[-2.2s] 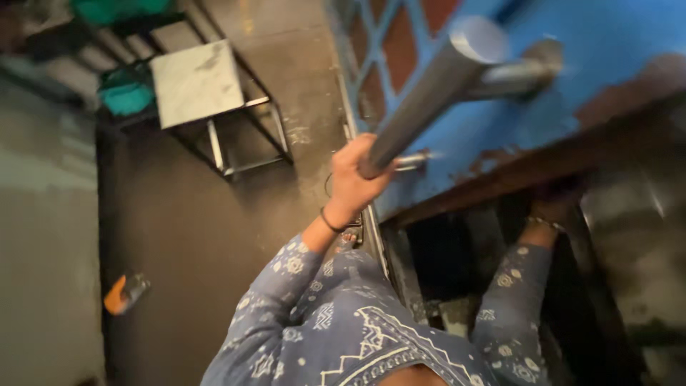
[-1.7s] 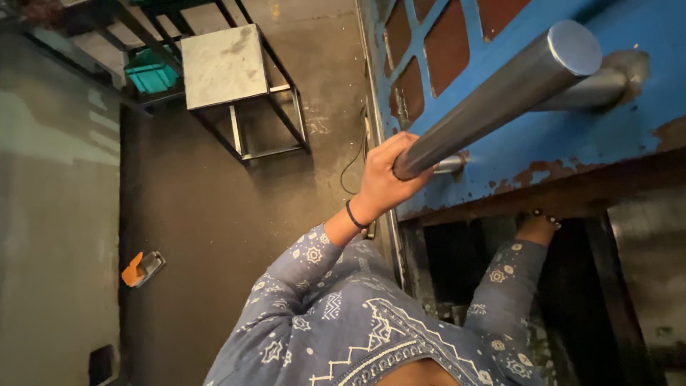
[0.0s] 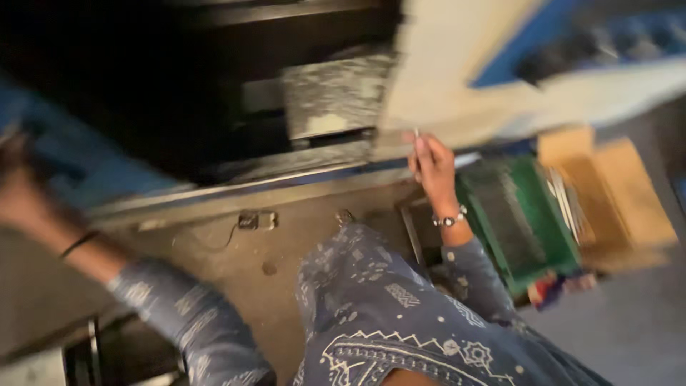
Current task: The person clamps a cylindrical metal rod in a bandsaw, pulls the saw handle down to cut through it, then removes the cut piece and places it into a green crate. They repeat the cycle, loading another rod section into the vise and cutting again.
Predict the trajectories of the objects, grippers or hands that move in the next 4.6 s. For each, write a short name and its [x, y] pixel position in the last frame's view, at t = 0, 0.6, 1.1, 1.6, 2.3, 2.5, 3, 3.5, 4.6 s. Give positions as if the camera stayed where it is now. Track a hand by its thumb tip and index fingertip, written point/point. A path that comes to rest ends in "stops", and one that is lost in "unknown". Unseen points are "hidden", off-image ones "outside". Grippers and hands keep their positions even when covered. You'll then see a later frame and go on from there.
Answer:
blue sliding machine door with chipped paint: [64, 155] [68, 186] [129, 111] [193, 109] stops
cylindrical steel rod: [417, 142] [676, 46] [526, 143] [526, 276] [574, 382] [557, 381] outside outside [557, 340]
left hand: [16, 143]/outside [101, 158]/[76, 159] [236, 124]/[223, 127] [356, 258]/[353, 246] outside/[569, 376] outside/[538, 383] outside outside [482, 322]/[494, 319]
right hand: [421, 141]/[407, 143] [670, 42]/outside [531, 139]/[520, 127] [543, 273]/[508, 269] [548, 384]/[558, 361] [560, 384]/[563, 363] outside outside [561, 341]/[547, 348]

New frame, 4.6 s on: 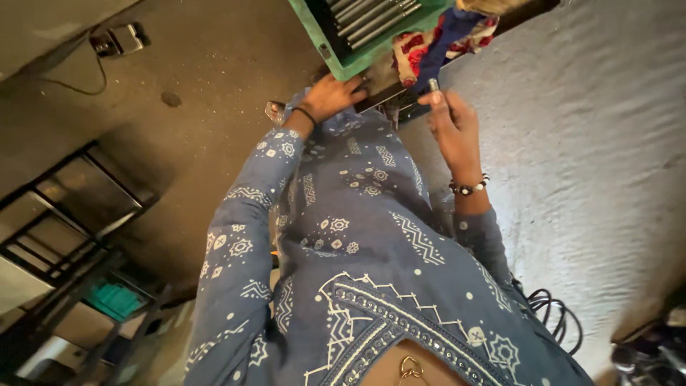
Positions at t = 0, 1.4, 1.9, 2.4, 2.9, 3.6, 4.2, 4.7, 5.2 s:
cylindrical steel rod: [435, 94] [376, 114] [426, 64] [208, 157] [126, 273] [4, 357] outside outside outside
small flat metal gauge: hidden [360, 120] [396, 67] hidden hidden hidden hidden hidden hidden
left hand: [363, 93]/[378, 86] [354, 94]/[367, 98] [385, 55]/[380, 60] [187, 172]/[187, 159] [143, 281]/[146, 274] [46, 349]/[42, 348] outside outside outside
right hand: [437, 95]/[424, 108] [377, 122]/[374, 118] [420, 75]/[425, 70] [215, 160]/[205, 149] [116, 277]/[111, 278] outside/[10, 378] outside outside outside

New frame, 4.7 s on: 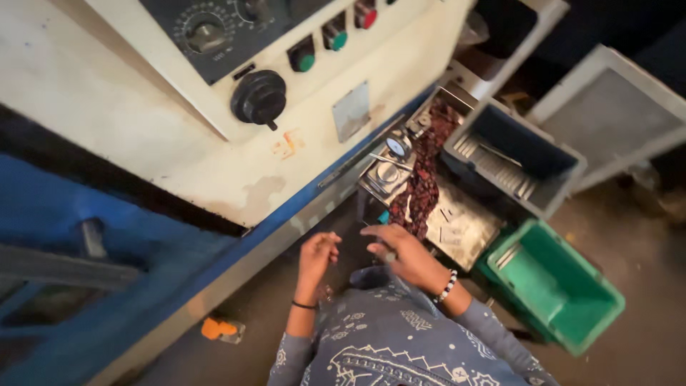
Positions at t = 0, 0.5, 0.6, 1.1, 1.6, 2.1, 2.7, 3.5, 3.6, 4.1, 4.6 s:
cylindrical steel rod: [387, 255] [373, 255] [370, 257] [236, 253] [157, 254] [114, 266] outside [63, 301] [76, 293] [92, 284] [89, 280]
blue sliding machine door with grid windows: [80, 279] [80, 279] [62, 291] [16, 262] outside outside outside outside outside [26, 288] [31, 263]
left hand: [332, 234]/[338, 239] [77, 288]/[12, 342] [62, 268]/outside [89, 246]/[30, 264] [98, 237]/outside [12, 240]/outside outside outside outside [36, 252]/[7, 258] [40, 239]/[15, 242]
right hand: [370, 250]/[365, 232] [371, 257]/[349, 249] [361, 262]/[345, 252] [210, 275]/[176, 246] [133, 261]/[77, 224] [112, 288]/[45, 254] outside [13, 336]/outside [27, 327]/outside [36, 320]/outside [36, 310]/outside

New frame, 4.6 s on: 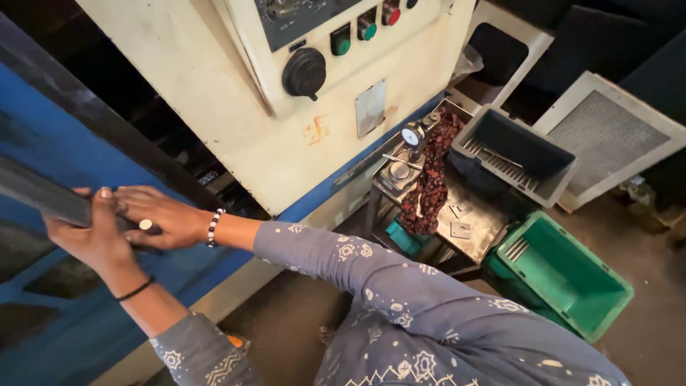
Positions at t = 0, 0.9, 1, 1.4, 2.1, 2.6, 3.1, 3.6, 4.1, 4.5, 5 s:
cylindrical steel rod: [149, 227] [134, 232] [131, 234] [128, 240] [140, 238] [150, 230] [155, 229] stops
blue sliding machine door with grid windows: [70, 241] [116, 257] [121, 248] [144, 247] [77, 256] [37, 251] [36, 240] [37, 246] [40, 249] [36, 247] [36, 253]
left hand: [104, 196]/[84, 196] [78, 220]/[83, 222] [75, 231]/[89, 234] [99, 249]/[111, 251] [94, 216]/[70, 218] [110, 203]/[92, 202] [116, 199]/[95, 197] stops
right hand: [105, 247]/[80, 200] [90, 259]/[61, 223] [87, 263]/[64, 235] [93, 262]/[67, 245] [99, 259]/[80, 231] [116, 244]/[93, 201] [122, 242]/[99, 209] [121, 242]/[102, 200] [122, 243]/[101, 203] [119, 243]/[99, 201] [118, 246]/[96, 199]

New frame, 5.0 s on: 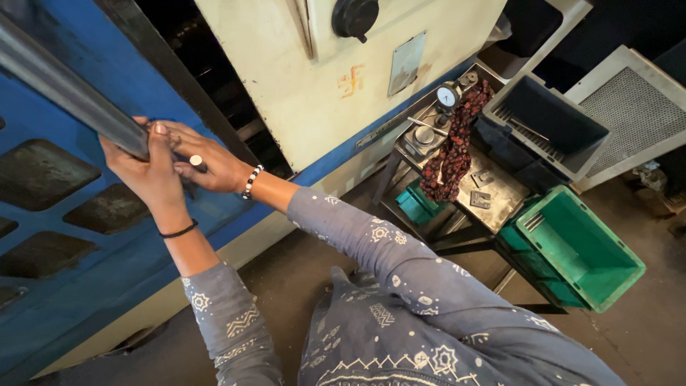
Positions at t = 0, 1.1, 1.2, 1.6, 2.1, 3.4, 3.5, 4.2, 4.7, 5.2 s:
cylindrical steel rod: [199, 164] [199, 163] [199, 163] [201, 160] [195, 163] [186, 163] [193, 166] [217, 164] [216, 182] [183, 193]
blue sliding machine door with grid windows: [86, 172] [72, 176] [69, 177] [69, 181] [55, 181] [63, 203] [60, 199] [50, 192] [67, 191] [70, 212]
left hand: [158, 126]/[139, 120] [157, 125]/[139, 118] [158, 126]/[140, 119] [161, 119]/[142, 116] [151, 126]/[135, 122] [148, 135]/[132, 137] [152, 133]/[132, 134] [182, 137]/[147, 127] [180, 157]/[153, 149] [150, 175]/[132, 174]
right hand: [165, 172]/[140, 124] [164, 168]/[140, 124] [162, 167]/[141, 124] [164, 162]/[142, 121] [164, 169]/[141, 130] [172, 179]/[138, 162] [174, 180]/[141, 159] [181, 170]/[149, 150] [181, 181]/[150, 165] [161, 213]/[126, 185]

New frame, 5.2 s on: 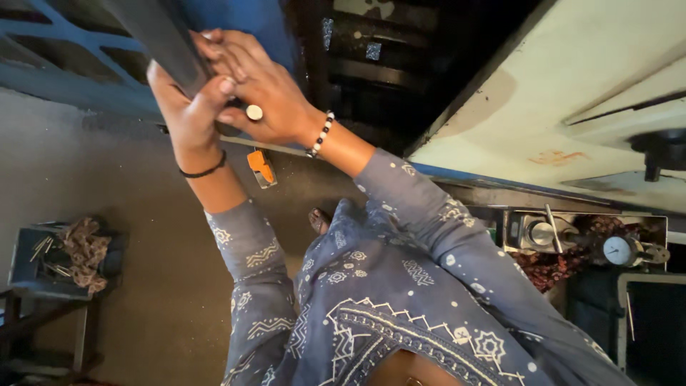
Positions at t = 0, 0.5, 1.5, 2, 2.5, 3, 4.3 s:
cylindrical steel rod: [254, 113] [241, 97] [335, 114] [360, 117] [376, 120] [358, 106] [335, 113]
blue sliding machine door with grid windows: [118, 54] [123, 62] [201, 48] [191, 21] outside outside outside
left hand: [231, 77]/[215, 56] [210, 64]/[201, 48] [311, 75]/[301, 58] [345, 77]/[330, 53] [372, 77]/[360, 53] [356, 66]/[342, 28] [328, 80]/[321, 63]
right hand: [215, 119]/[204, 57] [208, 104]/[197, 36] [305, 121]/[291, 78] [328, 115]/[318, 59] [351, 108]/[342, 48] [332, 89]/[331, 64] [301, 111]/[295, 60]

